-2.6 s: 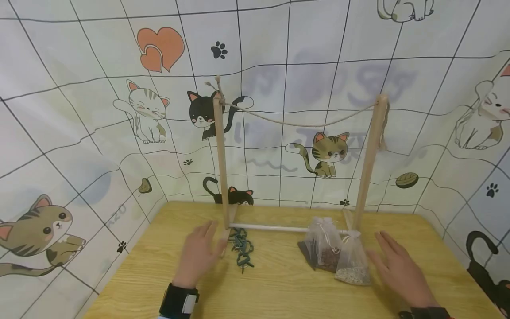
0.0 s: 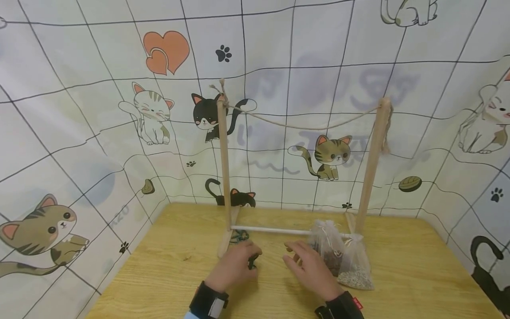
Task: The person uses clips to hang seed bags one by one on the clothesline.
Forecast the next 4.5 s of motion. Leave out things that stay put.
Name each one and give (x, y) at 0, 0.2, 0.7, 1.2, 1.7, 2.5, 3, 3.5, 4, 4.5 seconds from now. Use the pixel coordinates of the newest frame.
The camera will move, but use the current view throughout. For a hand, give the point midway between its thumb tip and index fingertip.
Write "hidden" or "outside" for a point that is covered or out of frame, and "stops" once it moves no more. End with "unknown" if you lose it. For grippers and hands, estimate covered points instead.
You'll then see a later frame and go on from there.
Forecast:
green plastic clip: (253, 261) (262, 255) (279, 255) (279, 252) (273, 249) (270, 252) (270, 250) (259, 242) (248, 178) (242, 114)
mesh bag of black seeds: (311, 253) (311, 253) (311, 253) (311, 253) (311, 253) (312, 249) (310, 248) (303, 245) (287, 212) (267, 172)
left hand: (261, 263) (270, 256) (279, 252) (282, 251) (276, 248) (272, 250) (271, 248) (261, 237) (252, 175) (248, 102)
right hand: (286, 250) (284, 251) (281, 257) (282, 256) (317, 234) (321, 237) (316, 237) (307, 236) (293, 202) (273, 157)

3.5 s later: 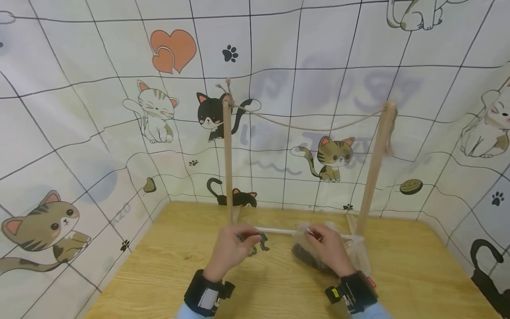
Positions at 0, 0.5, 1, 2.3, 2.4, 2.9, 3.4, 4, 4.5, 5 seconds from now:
green plastic clip: (263, 242) (253, 178) (248, 114) (249, 119) (248, 119) (250, 114) (252, 123) (254, 127) stops
mesh bag of black seeds: (305, 245) (290, 212) (271, 172) (256, 141) (255, 142) (252, 145) (254, 153) (258, 156) stops
left hand: (265, 237) (257, 175) (254, 102) (253, 105) (253, 105) (255, 111) (256, 125) (244, 126) (240, 167) (247, 207)
right hand: (310, 237) (296, 202) (278, 158) (263, 120) (261, 120) (259, 124) (261, 136) (303, 143) (345, 173) (349, 210)

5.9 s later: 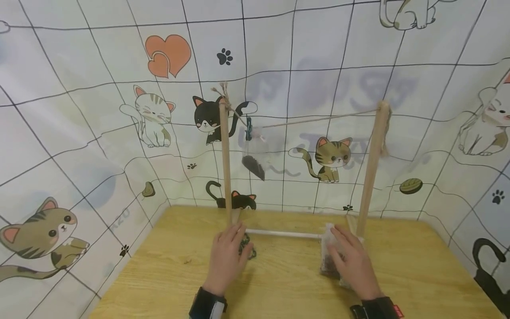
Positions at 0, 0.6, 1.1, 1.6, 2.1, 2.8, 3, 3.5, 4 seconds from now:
green plastic clip: (253, 253) (253, 253) (253, 253) (254, 253) (255, 255) (262, 250) (271, 252) (278, 247) (279, 246)
left hand: (252, 235) (250, 244) (252, 252) (254, 253) (253, 257) (264, 251) (273, 251) (277, 245) (277, 245)
right hand: (334, 237) (304, 243) (278, 250) (278, 250) (278, 250) (278, 249) (282, 247) (287, 246) (286, 246)

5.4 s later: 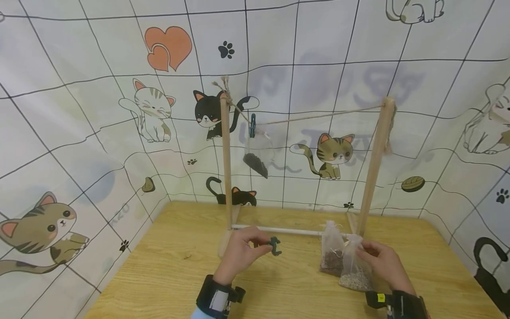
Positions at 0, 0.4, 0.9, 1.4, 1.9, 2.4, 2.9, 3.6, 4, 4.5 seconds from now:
green plastic clip: (275, 245) (276, 249) (272, 228) (270, 153) (273, 116) (275, 123) (275, 125) stops
mesh bag of pale seeds: (355, 267) (356, 271) (335, 249) (308, 197) (293, 168) (286, 158) (282, 151) (280, 148) (276, 150) (278, 154)
left hand: (275, 246) (274, 249) (271, 230) (270, 153) (275, 110) (277, 113) (277, 115) (277, 117) (278, 120) (280, 125)
right hand: (360, 248) (357, 254) (341, 236) (321, 184) (305, 151) (297, 139) (291, 132) (289, 130) (287, 131) (289, 136)

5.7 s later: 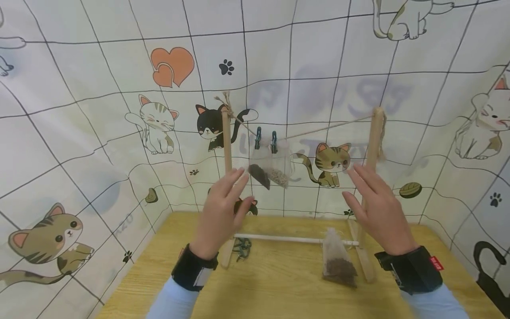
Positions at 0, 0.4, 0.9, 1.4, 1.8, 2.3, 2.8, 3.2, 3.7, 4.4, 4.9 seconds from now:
green plastic clip: (242, 253) (242, 253) (242, 253) (242, 253) (242, 253) (242, 253) (243, 252) (244, 254) (266, 251) (279, 251) (277, 248)
left hand: (254, 188) (257, 222) (261, 238) (254, 241) (245, 247) (240, 253) (241, 258) (241, 260) (260, 259) (278, 252) (278, 249)
right hand: (351, 183) (354, 214) (346, 235) (332, 243) (308, 244) (279, 250) (271, 253) (273, 254) (280, 252) stops

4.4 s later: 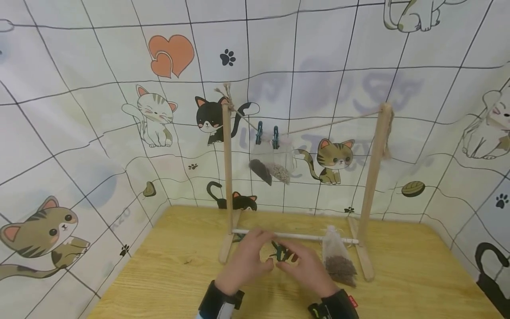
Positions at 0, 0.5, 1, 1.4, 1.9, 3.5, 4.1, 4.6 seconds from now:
green plastic clip: (280, 251) (278, 249) (270, 246) (266, 244) (265, 248) (291, 179) (301, 127) (304, 131)
mesh bag of reddish-brown seeds: (337, 259) (337, 259) (337, 259) (332, 257) (333, 257) (329, 211) (320, 170) (317, 163)
left hand: (278, 250) (278, 247) (272, 244) (266, 244) (264, 246) (290, 176) (301, 118) (306, 121)
right hand: (279, 252) (278, 251) (297, 245) (339, 240) (344, 247) (331, 198) (326, 156) (321, 145)

